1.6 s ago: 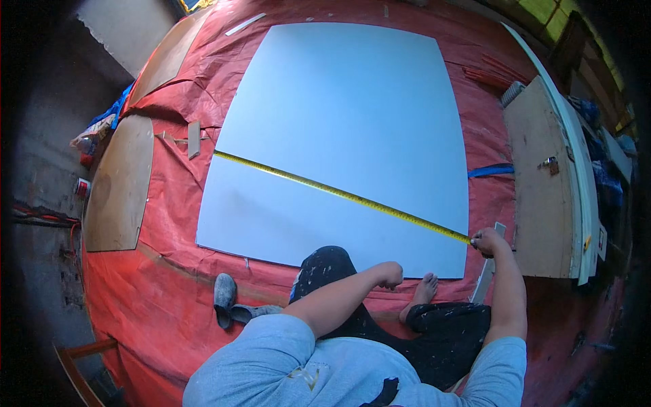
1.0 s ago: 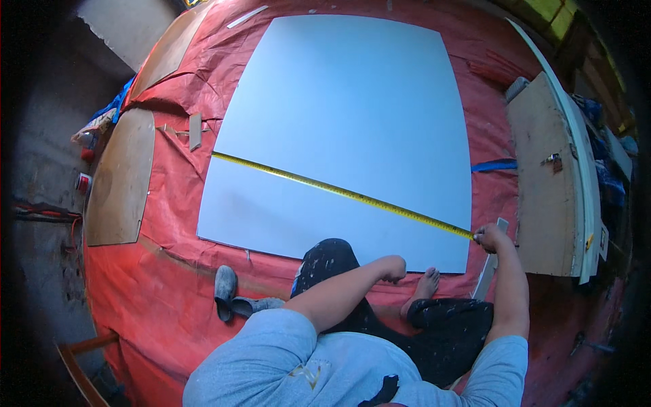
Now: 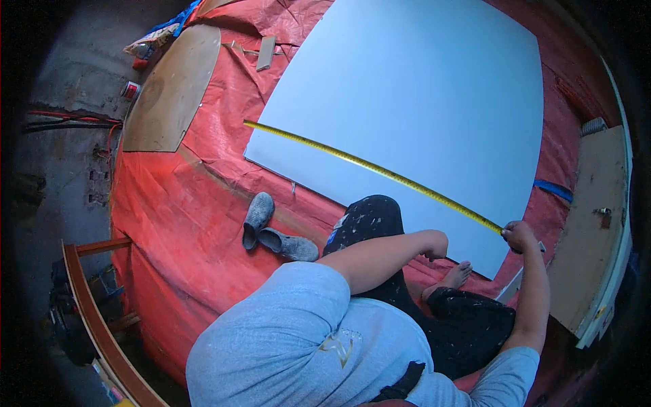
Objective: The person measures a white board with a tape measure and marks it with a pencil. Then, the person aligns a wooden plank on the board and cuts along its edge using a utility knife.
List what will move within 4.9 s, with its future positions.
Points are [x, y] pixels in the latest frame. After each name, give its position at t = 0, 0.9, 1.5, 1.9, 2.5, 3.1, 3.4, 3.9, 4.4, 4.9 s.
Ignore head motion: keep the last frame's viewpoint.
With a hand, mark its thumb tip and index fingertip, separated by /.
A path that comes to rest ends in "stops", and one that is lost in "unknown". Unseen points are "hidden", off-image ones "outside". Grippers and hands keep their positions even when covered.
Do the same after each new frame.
yellow tape measure: [510, 236] [487, 241] [474, 234] [468, 237] stops
pencil: hidden hidden [437, 285] [433, 283] [415, 205] [412, 209] [420, 217] stops
left hand: [431, 258]/[428, 256] [430, 264]/[428, 265] [428, 298]/[431, 288] [422, 293]/[431, 283] [419, 209]/[419, 205] [413, 212]/[414, 208] [421, 220]/[419, 216] stops
right hand: [505, 229]/[506, 232] [483, 239]/[487, 241] [472, 231]/[473, 232] [467, 234]/[468, 234] [465, 238]/[468, 239] stops

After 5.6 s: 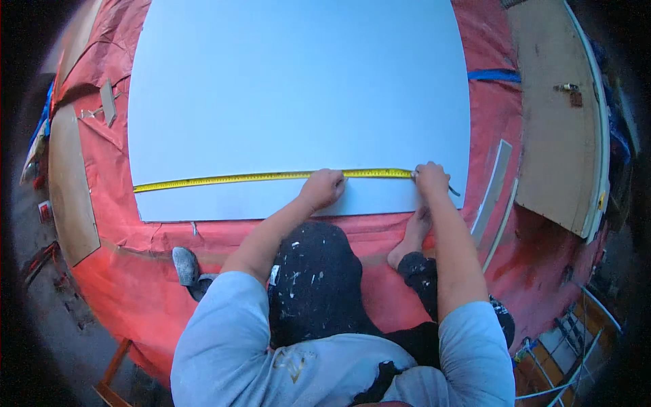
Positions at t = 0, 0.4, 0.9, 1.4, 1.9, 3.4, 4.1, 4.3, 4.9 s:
yellow tape measure: [418, 175] [416, 181] [446, 142] [478, 184] [390, 176] [345, 171] [339, 146] [338, 177] [337, 236]
pencil: [341, 180] [318, 167] [396, 238] hidden hidden hidden [252, 141] [250, 139] [247, 138]
left hand: [343, 181]/[336, 180] [321, 168]/[317, 167] [395, 253]/[392, 244] [370, 204]/[369, 200] [289, 128]/[288, 138] [339, 70]/[335, 79] [269, 150]/[254, 136] [270, 151]/[253, 133] [269, 152]/[252, 131]
right hand: [415, 173]/[421, 171] [413, 176]/[416, 175] [440, 142]/[444, 139] [470, 149]/[465, 163] [383, 143]/[380, 155] [342, 150]/[335, 156] [336, 132]/[331, 135] [337, 160]/[330, 164] [337, 212]/[338, 220]

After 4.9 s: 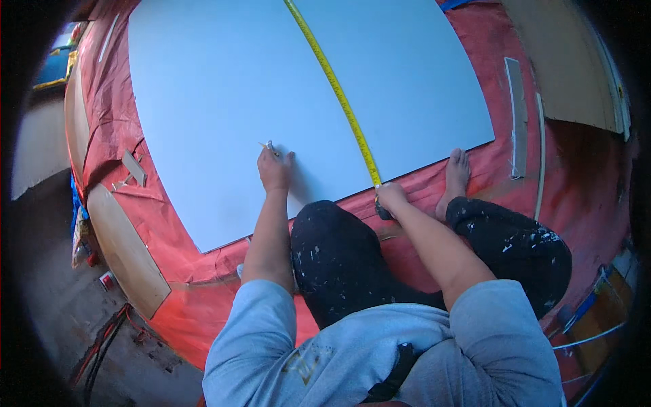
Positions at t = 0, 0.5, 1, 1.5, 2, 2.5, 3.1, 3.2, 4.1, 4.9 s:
yellow tape measure: [384, 207] [380, 207] [380, 206] [381, 206] [400, 199] [408, 168] [422, 117] [427, 111] [423, 124] [415, 148]
pencil: [267, 148] [267, 148] [266, 148] [266, 149] hidden hidden [306, 206] [314, 201] [296, 192] [304, 188]
left hand: [292, 152]/[270, 140] [290, 152]/[268, 140] [290, 152]/[268, 141] [290, 153]/[268, 141] [289, 150]/[274, 141] [306, 207]/[290, 199] [316, 208]/[293, 193] [328, 204]/[304, 187] [309, 193]/[290, 178] [317, 194]/[297, 177]
right hand: [376, 184]/[380, 192] [377, 184]/[377, 192] [374, 186]/[376, 191] [373, 185]/[377, 191] [387, 180]/[391, 185] [392, 153]/[395, 155] [404, 102]/[405, 110] [408, 96]/[409, 105] [402, 105]/[404, 114] [399, 139]/[400, 147]

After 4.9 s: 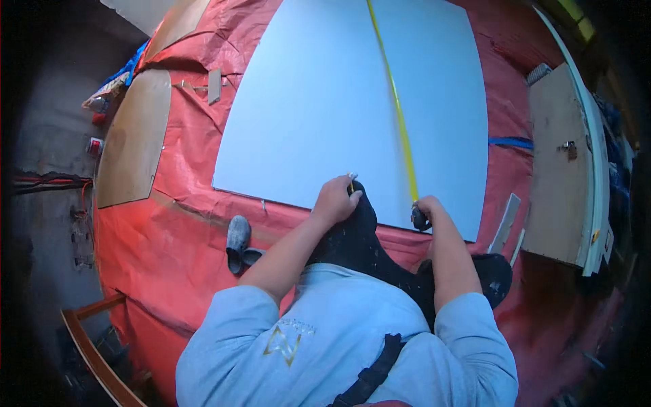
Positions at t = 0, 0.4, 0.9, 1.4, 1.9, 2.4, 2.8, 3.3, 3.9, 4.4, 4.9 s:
yellow tape measure: [420, 217] [420, 219] [422, 220] [422, 213] [419, 203] [423, 199] [434, 198] [451, 181] [454, 173] [453, 181] [475, 172]
pencil: [352, 184] [350, 185] [351, 185] [358, 184] [365, 185] [366, 187] [367, 185] [368, 185] [371, 156] [375, 164] [378, 171]
left hand: [358, 192]/[352, 176] [358, 191]/[352, 174] [359, 192]/[354, 175] [365, 192]/[360, 174] [371, 193]/[368, 175] [374, 193]/[370, 174] [374, 194]/[371, 176] [375, 193]/[372, 176] [387, 160]/[378, 161] [413, 95]/[415, 105] [384, 160]/[387, 159]
right hand: [413, 205]/[411, 211] [413, 203]/[412, 209] [412, 205]/[415, 213] [414, 191]/[424, 194] [411, 196]/[432, 182] [422, 181]/[418, 190] [439, 180]/[432, 187] [465, 170]/[451, 164] [465, 156]/[450, 157] [450, 175]/[447, 172] [476, 164]/[479, 163]

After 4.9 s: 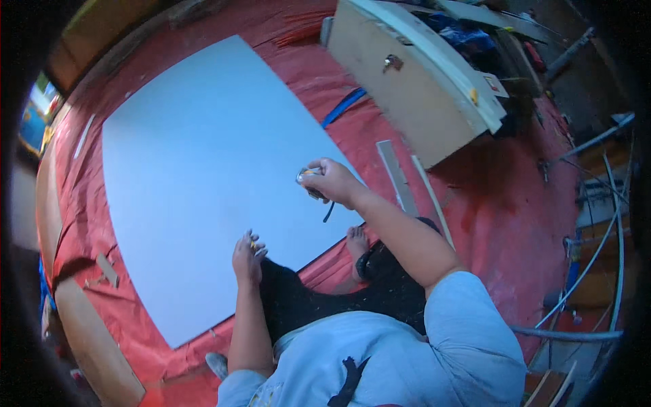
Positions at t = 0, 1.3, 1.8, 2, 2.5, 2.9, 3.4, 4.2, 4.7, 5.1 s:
yellow tape measure: [311, 180] hidden hidden hidden hidden hidden hidden [390, 214] stops
pencil: [252, 244] [259, 238] [301, 207] [320, 193] [355, 167] hidden hidden hidden hidden hidden
long pale wooden plank: [427, 43] [427, 43] [427, 43] [427, 43] [427, 43] [465, 52] outside [488, 73] [219, 194] [178, 269]
yellow utility knife: [474, 97] [474, 97] [476, 97] [483, 97] [505, 133] [512, 126] [529, 109] [556, 193] [478, 142] [423, 118]
left hand: [246, 234]/[250, 228] [257, 238]/[256, 233] [303, 240]/[305, 238] [334, 210]/[333, 207] [296, 205]/[284, 204] [378, 135]/[365, 138] [423, 53]/[419, 72] [356, 100]/[357, 94] [267, 204]/[261, 192] [286, 215]/[279, 210]
right hand: [303, 176]/[311, 167] [453, 98]/[460, 103] [472, 97]/[480, 98] [476, 101]/[479, 104] [496, 133]/[496, 138] [496, 105]/[495, 106] [518, 98]/[512, 92] [536, 217]/[525, 177] [432, 147]/[410, 139] [418, 129]/[402, 129]

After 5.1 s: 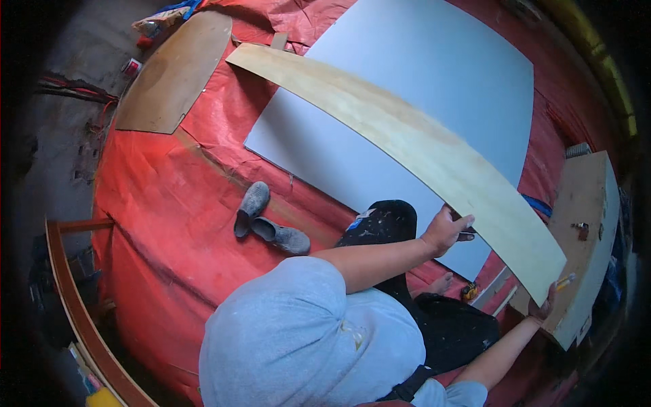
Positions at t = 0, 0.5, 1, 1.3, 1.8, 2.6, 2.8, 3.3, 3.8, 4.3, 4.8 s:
long pale wooden plank: [407, 137] [401, 140] [389, 131] [376, 158] [389, 173] [408, 183] [442, 187] stops
yellow utility knife: [563, 283] [549, 277] [548, 277] [535, 272] [525, 278] [525, 254] [520, 223] [484, 258] [402, 70] [506, 34] [527, 89]
left hand: [473, 214]/[468, 203] [412, 174]/[413, 177] [359, 133]/[360, 132] [358, 164]/[355, 172] [361, 167]/[361, 172] [377, 178]/[371, 185] [413, 176]/[405, 179] [487, 264]/[472, 281] [404, 83]/[382, 80] [497, 30]/[496, 24] [521, 82]/[524, 82]
right hand: [553, 283]/[548, 269] [541, 272]/[542, 266] [538, 268]/[541, 266] [528, 266]/[531, 270] [517, 276]/[519, 279] [517, 256]/[519, 254] [512, 228]/[514, 229] [461, 284]/[479, 265] [481, 336]/[474, 340] [388, 332]/[371, 346] [386, 75]/[365, 104]

